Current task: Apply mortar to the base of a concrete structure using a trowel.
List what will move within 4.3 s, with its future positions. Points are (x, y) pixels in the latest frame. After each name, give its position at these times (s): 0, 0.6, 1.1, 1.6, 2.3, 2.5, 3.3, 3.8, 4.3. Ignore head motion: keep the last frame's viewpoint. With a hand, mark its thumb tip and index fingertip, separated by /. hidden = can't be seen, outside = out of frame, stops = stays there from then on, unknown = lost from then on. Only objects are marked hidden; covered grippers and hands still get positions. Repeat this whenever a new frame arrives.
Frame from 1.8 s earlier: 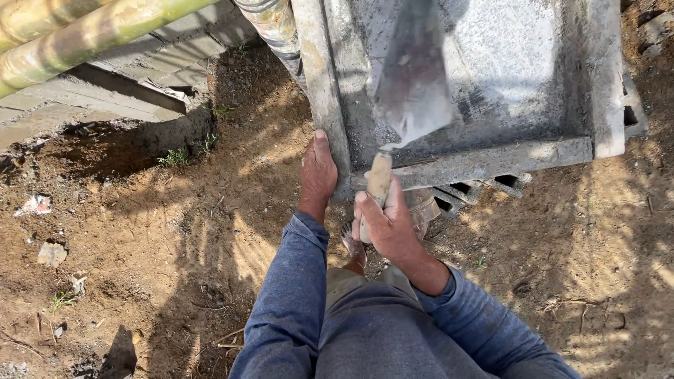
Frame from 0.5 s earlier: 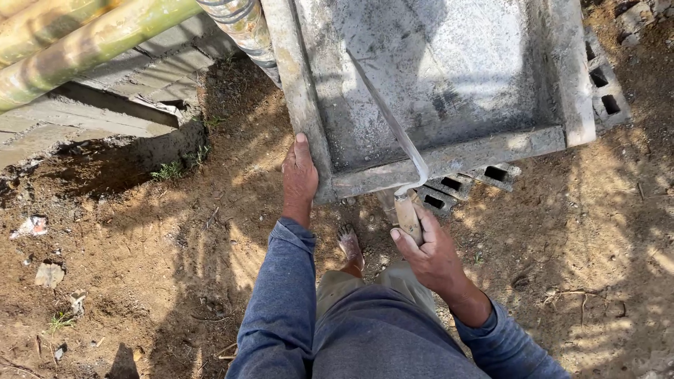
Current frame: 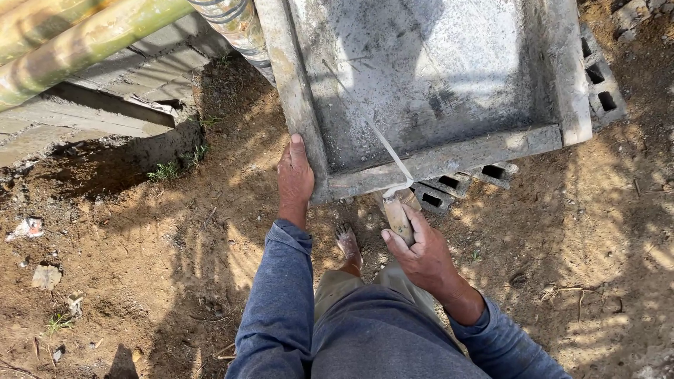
steel trowel with wooden handle: (394, 154) (372, 178) (362, 205) (390, 188) (384, 210) (381, 211) (367, 119) (353, 126) (348, 134)
left hand: (295, 137)/(306, 139) (290, 151)/(283, 135) (296, 149)/(307, 160) (278, 160)/(283, 149) (330, 167)/(334, 153) (338, 168)/(341, 153) (302, 152)/(300, 158) (299, 153)/(303, 161) (303, 154)/(296, 161)
right hand: (386, 234)/(399, 206) (389, 237)/(405, 211) (400, 255)/(411, 225) (407, 276)/(410, 245) (429, 279)/(403, 276) (419, 270)/(402, 262) (339, 204)/(349, 169) (336, 214)/(344, 181) (341, 217)/(342, 188)

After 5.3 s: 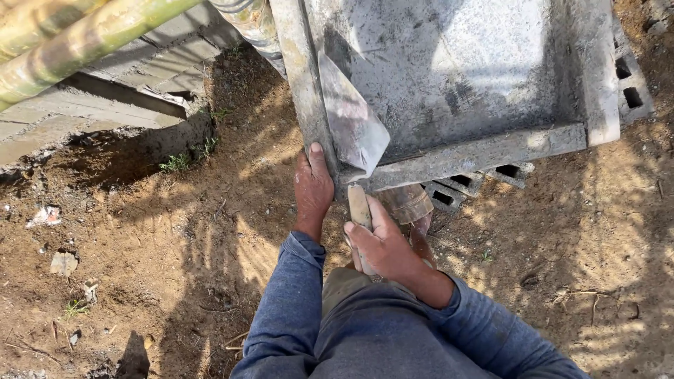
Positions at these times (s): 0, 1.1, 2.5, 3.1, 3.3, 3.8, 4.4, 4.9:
steel trowel with wooden handle: (355, 137) (358, 126) (377, 107) outside (664, 9) (661, 28) (653, 26) (655, 35)
cement-crusted rectangular mortar tray: (440, 53) (443, 52) (443, 47) (437, 38) (428, 35) (425, 26) (423, 30) (421, 39)
left hand: (314, 141)/(317, 145) (316, 141)/(318, 149) (313, 142)/(317, 148) (320, 145)/(317, 152) (320, 144)/(315, 146) (315, 142)/(306, 151) (314, 146)/(311, 158) (322, 159)/(311, 173)
right hand: (346, 224)/(348, 194) (351, 214)/(348, 194) (376, 189)/(371, 176) (626, 97)/(635, 91) (596, 91)/(624, 75) (600, 91)/(606, 86) (602, 89)/(600, 85) (601, 97)/(602, 85)

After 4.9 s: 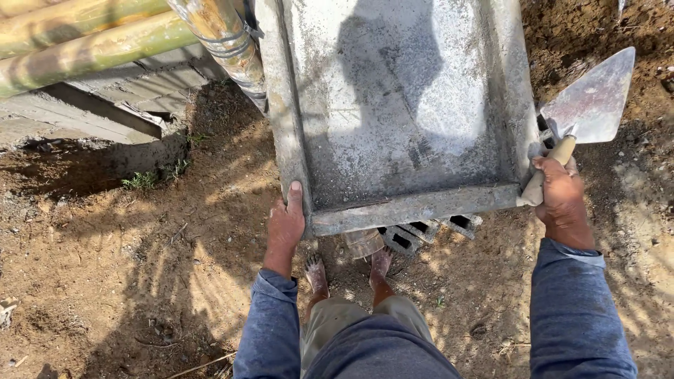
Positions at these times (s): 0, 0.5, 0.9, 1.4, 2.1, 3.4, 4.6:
steel trowel with wooden handle: (584, 116) (568, 171) (575, 157) (360, 106) (319, 37) (292, 36) (288, 57)
cement-crusted rectangular mortar tray: (394, 89) (389, 122) (390, 122) (395, 124) (394, 116) (387, 110) (388, 111)
left hand: (294, 184)/(284, 196) (294, 233)/(285, 243) (297, 236)/(287, 245) (299, 238)/(290, 246) (296, 237)/(290, 244) (291, 238)/(289, 241) (291, 236)/(286, 240)
right hand: (542, 160)/(545, 150) (527, 218)/(529, 206) (535, 216)/(542, 211) (390, 163)/(396, 134) (287, 101)/(296, 95) (279, 95)/(287, 94) (278, 120)/(286, 114)

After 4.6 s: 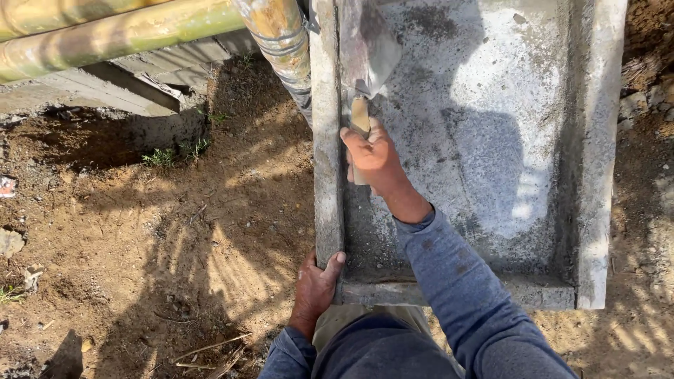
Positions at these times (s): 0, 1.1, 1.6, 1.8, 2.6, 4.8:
steel trowel with wooden handle: (369, 61) (373, 67) (400, 83) (355, 96) (366, 117) (609, 191)
cement-crusted rectangular mortar tray: (461, 128) (458, 133) (457, 135) (457, 134) (461, 140) (428, 158)
right hand: (347, 131)/(353, 123) (358, 138)/(361, 130) (404, 139)/(397, 137) (384, 140)/(373, 144) (397, 174)/(383, 179) (547, 239)/(562, 232)

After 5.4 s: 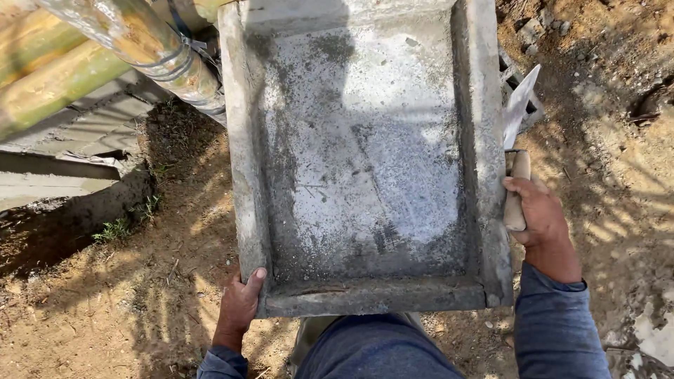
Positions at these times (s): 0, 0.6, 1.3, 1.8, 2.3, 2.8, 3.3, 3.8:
steel trowel with wooden handle: (515, 128) (507, 94) (525, 86) (626, 145) (573, 113) (562, 113) (552, 111) outside
cement-crusted rectangular mortar tray: (363, 158) (348, 168) (357, 165) (355, 84) (285, 56) (284, 70) (234, 85) (191, 64)
left hand: (262, 269)/(260, 271) (245, 274)/(242, 278) (254, 161)/(243, 182) (163, 135)/(175, 119) (95, 166)/(108, 130) (72, 195)/(86, 148) (6, 234)/outside outside
right hand: (510, 182)/(506, 175) (494, 138)/(493, 135) (494, 142)/(497, 133) (607, 99)/(609, 60) (655, 62)/(642, 4) (647, 84)/(627, 22) (637, 77)/(593, 24) (601, 167)/(596, 163)

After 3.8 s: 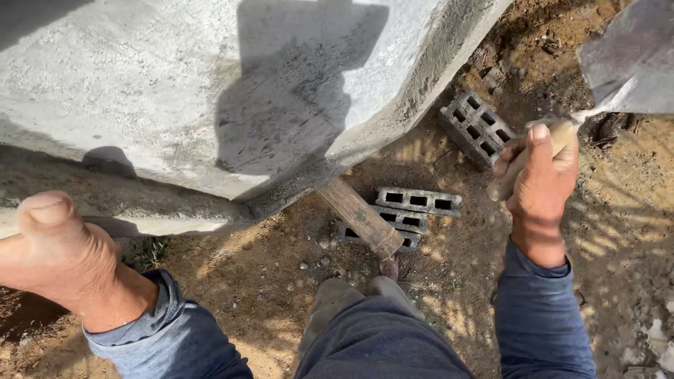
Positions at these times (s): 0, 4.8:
steel trowel with wooden handle: (619, 82) (321, 139)
right hand: (539, 126)/(537, 127) (334, 192)/(335, 194)

